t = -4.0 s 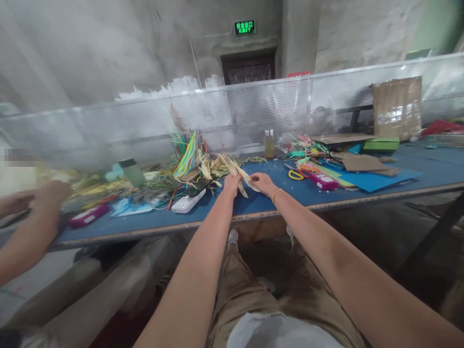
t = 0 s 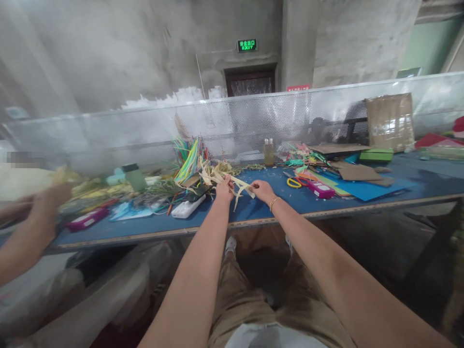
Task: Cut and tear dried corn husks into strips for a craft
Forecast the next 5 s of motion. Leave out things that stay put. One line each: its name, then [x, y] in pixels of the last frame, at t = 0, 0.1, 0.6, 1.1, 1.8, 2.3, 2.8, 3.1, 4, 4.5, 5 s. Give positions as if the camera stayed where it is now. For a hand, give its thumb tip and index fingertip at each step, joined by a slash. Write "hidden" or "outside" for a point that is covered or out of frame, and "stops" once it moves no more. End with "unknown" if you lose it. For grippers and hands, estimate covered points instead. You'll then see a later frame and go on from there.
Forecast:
bunch of dried corn husks: [241, 185] [241, 185] [241, 186] [241, 186] [246, 182] [246, 178] [245, 180] [243, 179] [240, 177] [242, 176] [246, 176]
left hand: [231, 175]/[227, 177] [231, 175]/[227, 177] [226, 176]/[225, 177] [224, 177]/[220, 178] [221, 174]/[224, 175] [249, 182]/[246, 182] [250, 184]/[245, 184] [250, 182]/[245, 182] [247, 178]/[244, 182] [247, 178]/[243, 181] [249, 183]/[245, 179]
right hand: [250, 189]/[250, 191] [250, 189]/[250, 191] [250, 189]/[250, 191] [251, 189]/[250, 191] [254, 186]/[254, 190] [253, 184]/[253, 189] [257, 181]/[256, 183] [258, 179]/[259, 182] [251, 185]/[248, 185] [249, 186]/[249, 184] [250, 185]/[252, 185]

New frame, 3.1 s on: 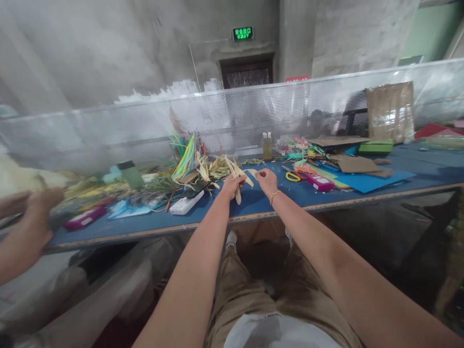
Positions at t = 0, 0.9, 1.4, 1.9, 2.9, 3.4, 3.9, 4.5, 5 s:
bunch of dried corn husks: [241, 174] [238, 172] [240, 171] [244, 171] [248, 170] [250, 171] [254, 173] [248, 167] [254, 167]
left hand: [248, 177]/[243, 177] [245, 173]/[243, 177] [245, 173]/[241, 176] [247, 177]/[243, 174] [249, 176]/[245, 177] [251, 186]/[248, 180] [252, 186]/[249, 179] [243, 170]/[245, 172] [238, 172]/[243, 170]
right hand: [256, 174]/[257, 176] [249, 180]/[246, 180] [248, 181]/[247, 179] [248, 180]/[250, 180] [248, 181]/[251, 180] [250, 175]/[253, 175] unknown

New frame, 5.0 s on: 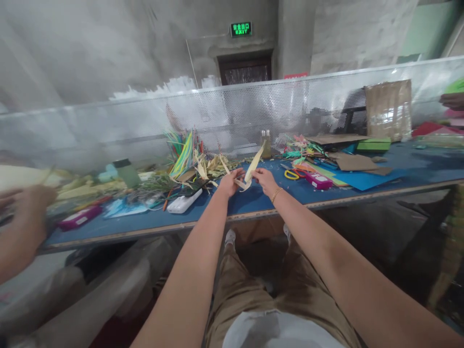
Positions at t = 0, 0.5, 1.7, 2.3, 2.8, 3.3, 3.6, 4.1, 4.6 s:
left hand: [237, 170]/[241, 168] [252, 184]/[251, 182] [246, 179]/[243, 176] [248, 177]/[247, 177] [248, 177]/[247, 180] [246, 179]/[247, 177] [246, 181]/[247, 180] [250, 176]/[250, 179] [249, 182]/[248, 178]

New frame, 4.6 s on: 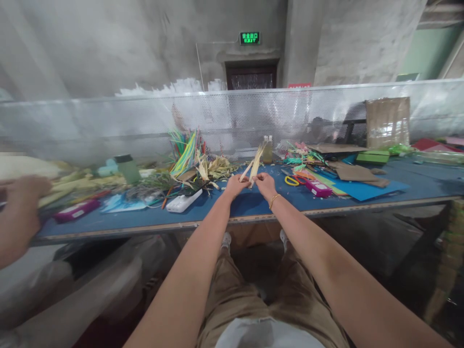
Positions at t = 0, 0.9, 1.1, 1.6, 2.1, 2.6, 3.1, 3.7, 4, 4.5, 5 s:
bunch of dried corn husks: [255, 166] [254, 169] [255, 167] [253, 167] [262, 166] [255, 168] [245, 174] [246, 175] [247, 173] [256, 169] [251, 171]
left hand: [250, 185]/[249, 181] [246, 173]/[251, 183] [250, 176]/[252, 184] [237, 172]/[238, 179] [250, 180]/[249, 186] [247, 178]/[246, 181] [245, 174]/[239, 177] [230, 168]/[227, 175] [219, 170]/[217, 174] [210, 167]/[212, 167] [246, 177]/[243, 178]
right hand: [253, 178]/[255, 180] [249, 176]/[251, 180] [250, 176]/[252, 179] [245, 180]/[247, 181] [255, 173]/[257, 176] [250, 177]/[251, 178] [243, 185]/[246, 188] [244, 185]/[247, 187] [246, 183]/[248, 186] [253, 177]/[255, 180] [248, 180]/[250, 182]

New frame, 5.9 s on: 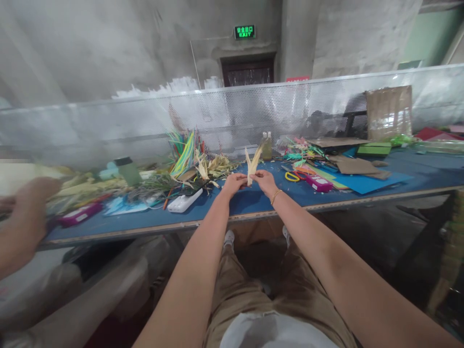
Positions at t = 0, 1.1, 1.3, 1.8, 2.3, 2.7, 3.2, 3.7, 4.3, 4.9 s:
right hand: [250, 176]/[252, 178] [250, 177]/[253, 177] [250, 177]/[252, 178] [250, 175]/[253, 175] [256, 168]/[259, 168] [260, 155]/[261, 154] [246, 179]/[248, 182] stops

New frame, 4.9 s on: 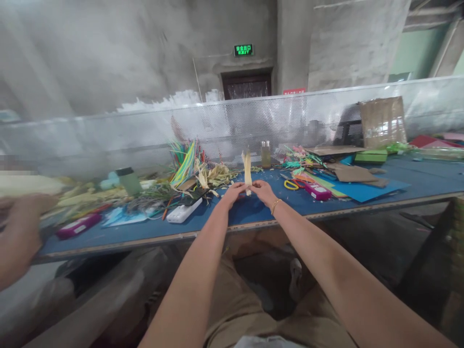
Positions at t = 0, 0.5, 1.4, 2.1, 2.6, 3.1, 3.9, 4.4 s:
bunch of dried corn husks: [248, 173] [235, 179] [235, 186] [236, 185] [236, 186] [236, 188] [241, 177] [236, 182]
left hand: [249, 186]/[248, 188] [239, 179]/[239, 179] [220, 177]/[218, 179] [230, 179]/[226, 176] [225, 177]/[225, 176] [216, 176]/[218, 177] [222, 175]/[230, 177] [233, 181]/[232, 181]

